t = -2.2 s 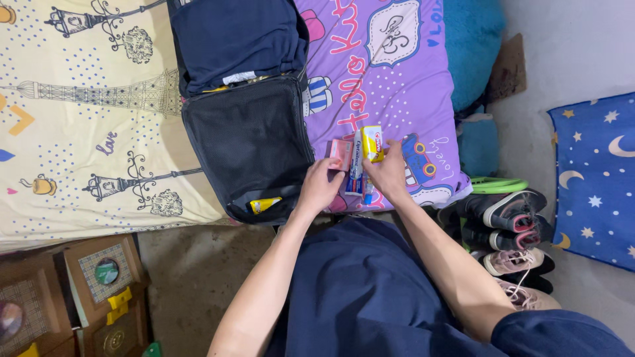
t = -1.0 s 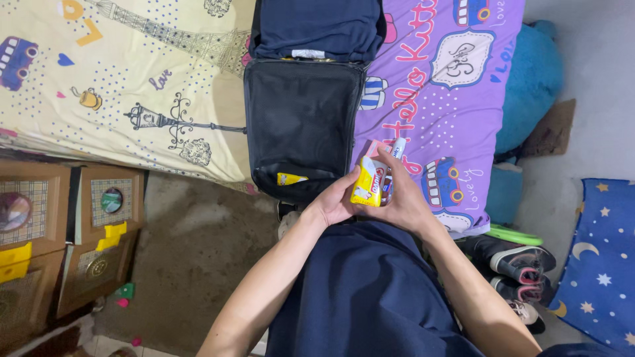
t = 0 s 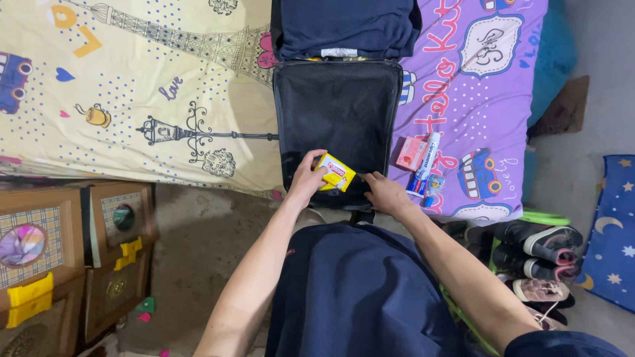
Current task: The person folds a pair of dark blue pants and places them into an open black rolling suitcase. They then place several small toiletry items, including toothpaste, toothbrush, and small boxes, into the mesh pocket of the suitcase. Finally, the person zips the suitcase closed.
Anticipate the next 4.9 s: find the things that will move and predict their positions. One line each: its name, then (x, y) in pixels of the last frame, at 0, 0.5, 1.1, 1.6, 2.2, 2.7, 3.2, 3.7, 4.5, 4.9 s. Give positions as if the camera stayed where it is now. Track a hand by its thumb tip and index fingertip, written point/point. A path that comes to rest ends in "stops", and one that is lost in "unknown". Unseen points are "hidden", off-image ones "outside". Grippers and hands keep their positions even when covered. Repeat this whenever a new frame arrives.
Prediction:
yellow and white soap pack: (335, 173) (342, 162) (353, 162) (354, 176) (354, 179) (349, 174) (356, 170) (353, 170) stops
pink and red soap box: (412, 153) (412, 153) (412, 153) (412, 153) (412, 153) (412, 153) (412, 153) (412, 153) (409, 152) (429, 159)
left hand: (326, 170)/(326, 152) (335, 156)/(332, 141) (341, 158)/(342, 142) (344, 172)/(353, 159) (347, 185)/(354, 165) (334, 181)/(348, 160) (339, 179)/(350, 158) (378, 168)/(385, 147) (391, 179)/(391, 158) (442, 172)/(410, 140)
right hand: (366, 193)/(364, 176) (368, 194)/(365, 174) (370, 196)/(370, 189) (370, 193)/(370, 187) (368, 197)/(364, 188) (362, 196)/(348, 185) (365, 192)/(351, 179) (421, 184)/(426, 167) (414, 171)/(424, 131) (434, 186)/(452, 140)

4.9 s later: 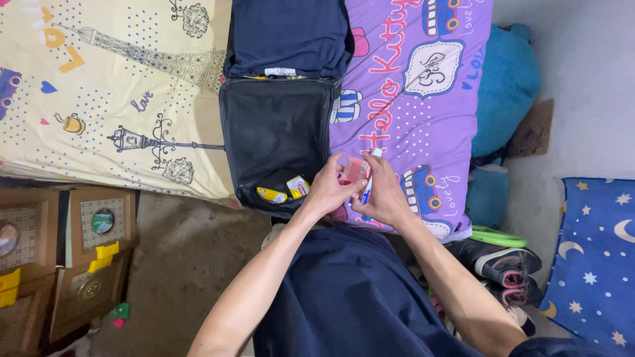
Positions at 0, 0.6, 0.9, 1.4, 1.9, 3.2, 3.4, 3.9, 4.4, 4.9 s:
pink and red soap box: (354, 172) (325, 189) (297, 205) (291, 181) (280, 178) (249, 178) (248, 178) (251, 173) stops
left hand: (363, 184)/(338, 153) (322, 185)/(322, 168) (291, 193)/(306, 185) (237, 193)/(242, 183) (233, 201)/(239, 198) (222, 204)/(228, 199) (222, 204)/(227, 200) (231, 200)/(232, 199) (242, 201)/(252, 182) (297, 203)/(310, 181)
right hand: (356, 198)/(366, 153) (332, 212)/(335, 169) (309, 202)/(305, 187) (303, 182)/(307, 175) (287, 180)/(297, 173) (258, 171)/(263, 168) (259, 171)/(257, 165) (256, 178)/(257, 167) (271, 190)/(275, 183) (343, 201)/(357, 193)

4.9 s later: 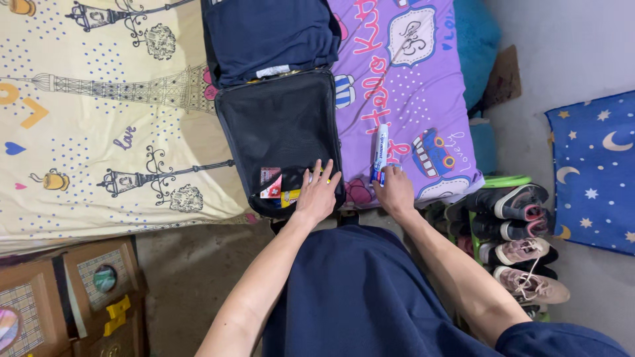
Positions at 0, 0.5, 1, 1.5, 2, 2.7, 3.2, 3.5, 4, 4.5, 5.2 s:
white and blue toothpaste tube: (380, 156) (378, 150) (381, 151) (385, 183) (371, 198) (320, 207) (316, 207) (313, 205) (299, 176) (298, 150) (293, 154)
left hand: (331, 197)/(338, 173) (355, 201)/(354, 179) (355, 206)/(351, 187) (367, 182)/(360, 164) (365, 204)/(365, 199) (322, 209)/(325, 210) (292, 208)/(290, 190) (287, 193)/(290, 176) (279, 200)/(287, 175) (279, 199)/(288, 174) (288, 200)/(296, 176)
right hand: (373, 183)/(383, 171) (372, 172)/(389, 159) (376, 170)/(385, 174) (401, 194)/(399, 192) (390, 192)/(389, 188) (337, 223)/(337, 216) (324, 224)/(327, 220) (321, 225)/(324, 220) (307, 200)/(309, 193) (298, 179)/(306, 178) (319, 191)/(322, 185)

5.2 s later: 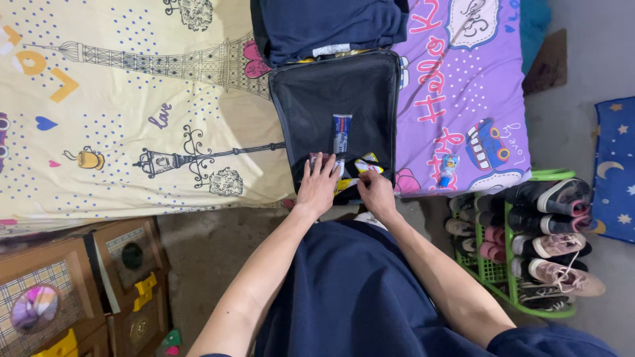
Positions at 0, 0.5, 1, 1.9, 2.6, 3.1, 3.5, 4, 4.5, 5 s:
small bottle with blue cap: (447, 169) (449, 164) (440, 164) (425, 153) (336, 169) stops
left hand: (328, 189)/(337, 165) (381, 184)/(398, 159) (412, 190)/(419, 160) (369, 197)/(362, 179) (321, 186)/(320, 173) (318, 179)/(316, 163) (322, 168)/(314, 166) (316, 159)/(314, 156) (316, 165)/(314, 157) (290, 170)/(273, 151)
right hand: (360, 182)/(363, 175) (430, 176)/(442, 170) (437, 174)/(458, 167) (433, 166)/(438, 150) (347, 169)/(346, 161) (366, 164)/(359, 150) (373, 160)/(366, 148) (371, 158)/(370, 150) (343, 165)/(340, 158) (312, 181)/(311, 177)

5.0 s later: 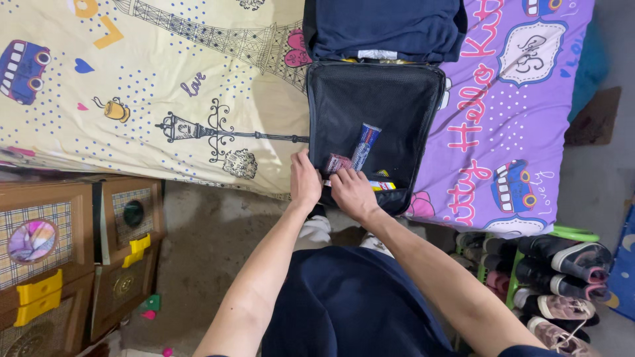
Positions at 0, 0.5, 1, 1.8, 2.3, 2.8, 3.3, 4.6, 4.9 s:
left hand: (316, 170)/(305, 148) (308, 166)/(304, 163) (309, 167)/(305, 163) (307, 170)/(300, 146) (306, 169)/(301, 146) (307, 170)/(301, 145) (307, 183)/(313, 171) (335, 193)/(334, 177) (347, 194)/(352, 182)
right hand: (335, 188)/(335, 184) (313, 182)/(314, 173) (309, 178)/(315, 166) (317, 178)/(321, 177) (306, 184)/(316, 178) (311, 187)/(318, 179) (315, 182)/(318, 184) (360, 196)/(362, 197) (351, 196)/(353, 196)

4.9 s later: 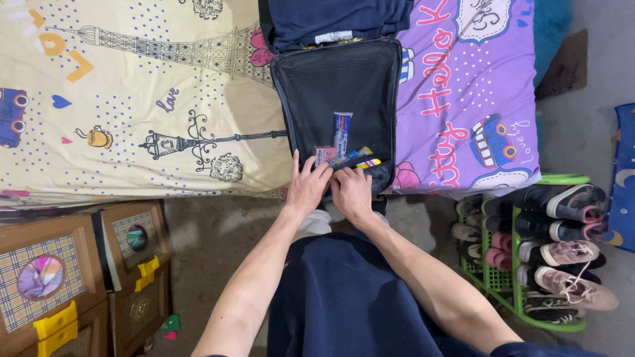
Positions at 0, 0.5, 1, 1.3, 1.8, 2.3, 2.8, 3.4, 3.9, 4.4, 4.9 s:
black suitcase lid with mesh pocket: (336, 118) (336, 118) (336, 118) (336, 118) (336, 118) (336, 118) (336, 118) (346, 127) (350, 124) (356, 133) (357, 139)
left hand: (329, 181)/(331, 168) (323, 177)/(324, 176) (321, 178)/(322, 177) (345, 183)/(343, 169) (366, 172)/(368, 169) (364, 171)/(366, 168) (366, 172)/(369, 168) (310, 184)/(301, 177) (312, 191)/(303, 186) (312, 200)/(306, 195) (305, 220)/(308, 201)
right hand: (332, 181)/(335, 181) (335, 178)/(338, 178) (369, 173)/(370, 173) (383, 176)/(384, 176) (381, 175)/(383, 176) (401, 172)/(402, 174) (409, 166)/(411, 167) (406, 184)/(412, 179) (399, 188)/(408, 189) (411, 201)/(422, 193) (441, 196)/(431, 177)

